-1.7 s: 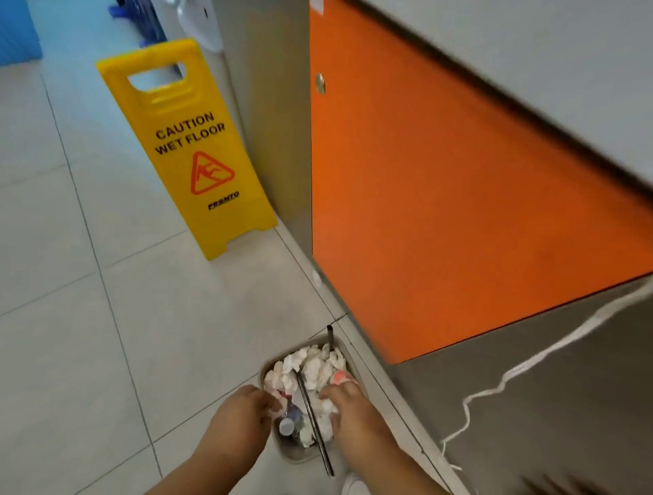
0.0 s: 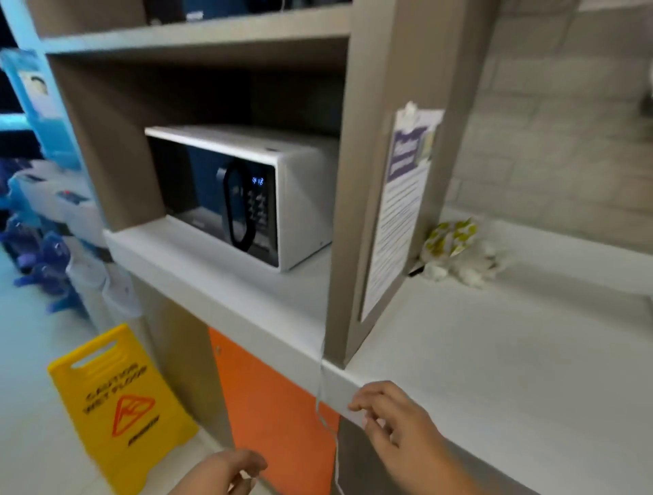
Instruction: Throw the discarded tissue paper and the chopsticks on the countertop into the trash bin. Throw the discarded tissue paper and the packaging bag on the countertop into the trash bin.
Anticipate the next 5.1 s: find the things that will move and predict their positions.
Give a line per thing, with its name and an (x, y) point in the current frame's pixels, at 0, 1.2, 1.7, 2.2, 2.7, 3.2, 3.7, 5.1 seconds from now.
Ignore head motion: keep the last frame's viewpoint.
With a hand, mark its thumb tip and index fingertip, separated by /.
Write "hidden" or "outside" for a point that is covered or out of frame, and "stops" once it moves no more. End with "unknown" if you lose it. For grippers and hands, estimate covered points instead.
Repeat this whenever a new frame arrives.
smiley-print paper wrapper: (449, 239) (449, 239) (454, 236) (489, 246) (503, 296) (518, 312) (536, 299) (502, 315)
clear plastic bag: hidden (462, 249) (438, 245) (490, 218) (495, 248) (487, 288) (501, 275) (468, 298)
left hand: outside (477, 284)/(481, 268) (463, 255)/(453, 230) (503, 266)/(502, 268) (501, 283)/(506, 265) (488, 300)/(487, 295) (454, 258)/(467, 253) (444, 310)/(458, 308)
right hand: (362, 417)/(347, 416) (524, 294)/(520, 293) (498, 287)/(497, 282) (519, 253)/(516, 243) (516, 291)/(513, 265) (533, 309)/(522, 286) (551, 298)/(548, 270) (508, 319)/(502, 315)

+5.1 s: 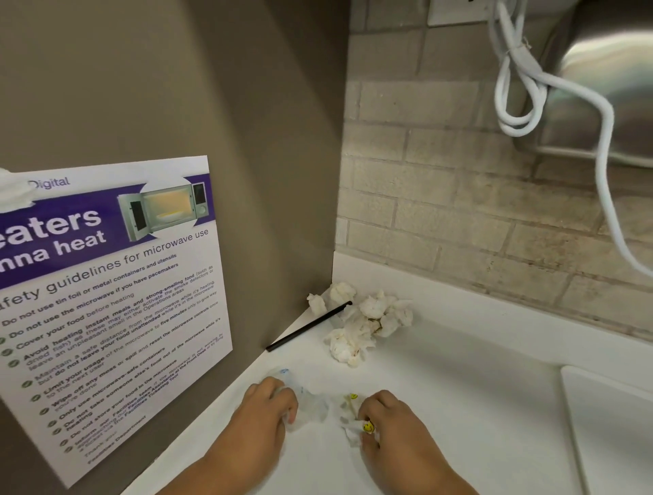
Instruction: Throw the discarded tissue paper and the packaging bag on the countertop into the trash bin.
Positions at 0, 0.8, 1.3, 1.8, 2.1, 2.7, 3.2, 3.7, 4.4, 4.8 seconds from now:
smiley-print paper wrapper: (357, 416) outside outside outside outside outside outside outside outside hidden
clear plastic bag: (301, 400) outside outside outside outside outside outside outside hidden hidden
left hand: (275, 415)/(289, 414) outside outside outside outside outside outside outside outside outside
right hand: (360, 425)/(356, 417) (283, 492)/outside outside outside outside outside outside outside outside outside

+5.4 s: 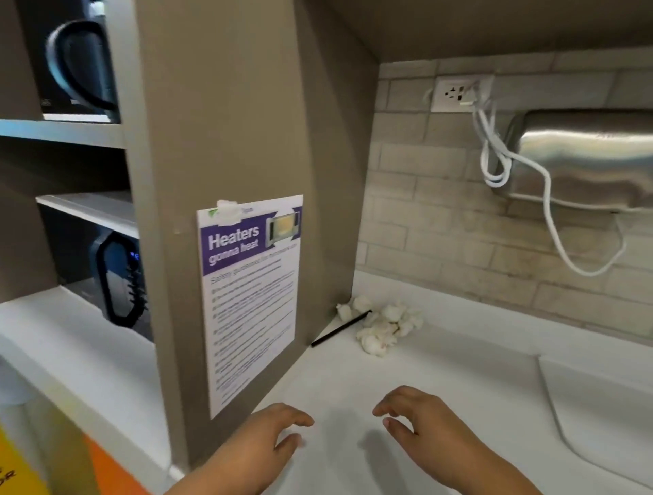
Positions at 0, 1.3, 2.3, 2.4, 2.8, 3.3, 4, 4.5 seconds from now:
crumpled white tissue wad: hidden (372, 340) (340, 362) (340, 367) (340, 369) (356, 376) (349, 378) (339, 382)
left hand: (306, 429)/(320, 423) (347, 365)/(359, 356) (340, 359)/(351, 348) (339, 362)/(351, 354) (346, 368)/(355, 362) (378, 348)/(374, 345) (379, 384)/(350, 360) (348, 389)/(348, 365)
right hand: (379, 416)/(368, 419) (388, 361)/(380, 332) (393, 348)/(376, 319) (390, 352)/(378, 319) (393, 368)/(382, 364) (378, 395)/(363, 394) (383, 360)/(384, 342) (389, 358)/(387, 359)

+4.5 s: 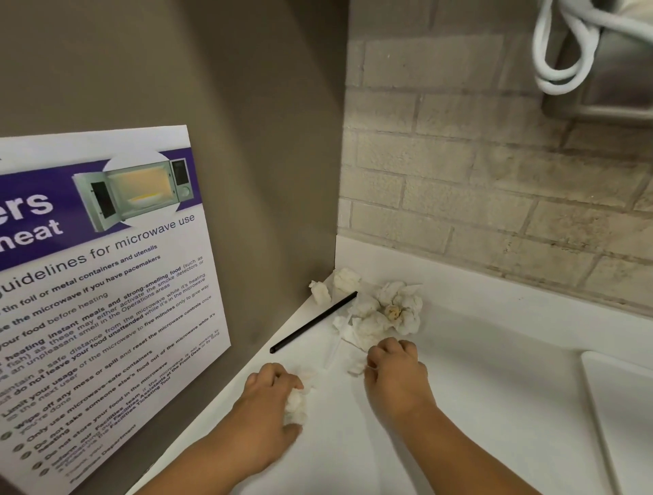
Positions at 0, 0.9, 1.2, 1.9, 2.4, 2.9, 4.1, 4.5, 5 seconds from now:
crumpled white tissue wad: (297, 400) (294, 427) (323, 443) (304, 425) (298, 427) outside outside outside outside
small crumpled white tissue: hidden (389, 360) (389, 360) (383, 350) (394, 380) (347, 427) outside outside outside
left hand: (304, 414)/(309, 379) (290, 436)/(303, 423) (332, 458)/(343, 422) (289, 427)/(320, 389) (290, 437)/(318, 396) outside/(251, 455) outside outside outside
right hand: (370, 362)/(368, 361) (429, 422)/(410, 409) (380, 434)/(378, 391) (392, 370)/(380, 323) (401, 379)/(393, 365) (338, 437)/(333, 426) outside outside outside

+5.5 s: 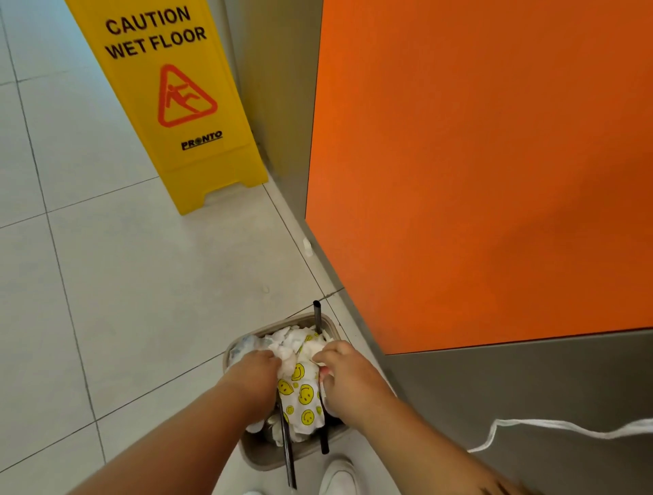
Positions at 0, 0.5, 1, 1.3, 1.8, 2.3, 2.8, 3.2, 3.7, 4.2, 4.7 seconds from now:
small crumpled white tissue: (314, 352) (324, 362) hidden hidden hidden hidden hidden hidden hidden hidden hidden
left hand: (270, 390)/(279, 365) (269, 350)/(286, 330) unknown
right hand: (324, 368)/(310, 354) (347, 347)/(321, 330) unknown

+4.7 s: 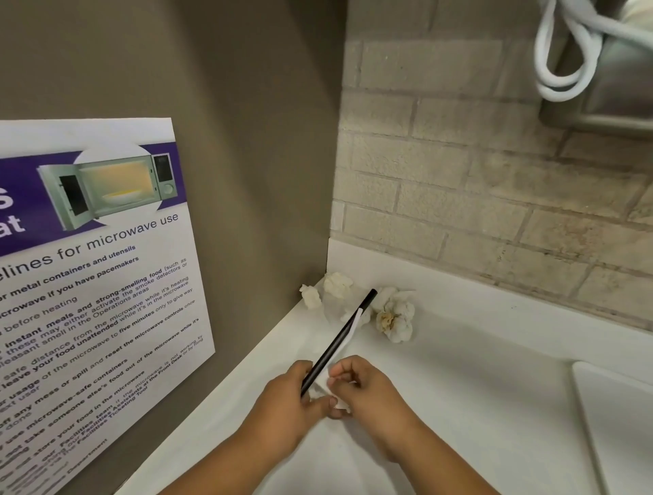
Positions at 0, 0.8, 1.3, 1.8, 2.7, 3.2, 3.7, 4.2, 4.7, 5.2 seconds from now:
black and white straws: (338, 342) (310, 348) (258, 421) outside outside outside outside outside outside outside
crumpled white tissue: (332, 400) (295, 407) outside outside outside outside hidden hidden hidden hidden
stained crumpled white tissue: (394, 324) (392, 342) (304, 436) outside outside outside hidden hidden hidden hidden
left hand: (335, 396)/(324, 376) (278, 388)/(269, 404) outside outside outside outside outside outside outside outside
right hand: (329, 383)/(326, 378) (384, 346)/(386, 324) (290, 446)/(276, 437) outside outside outside outside outside outside outside

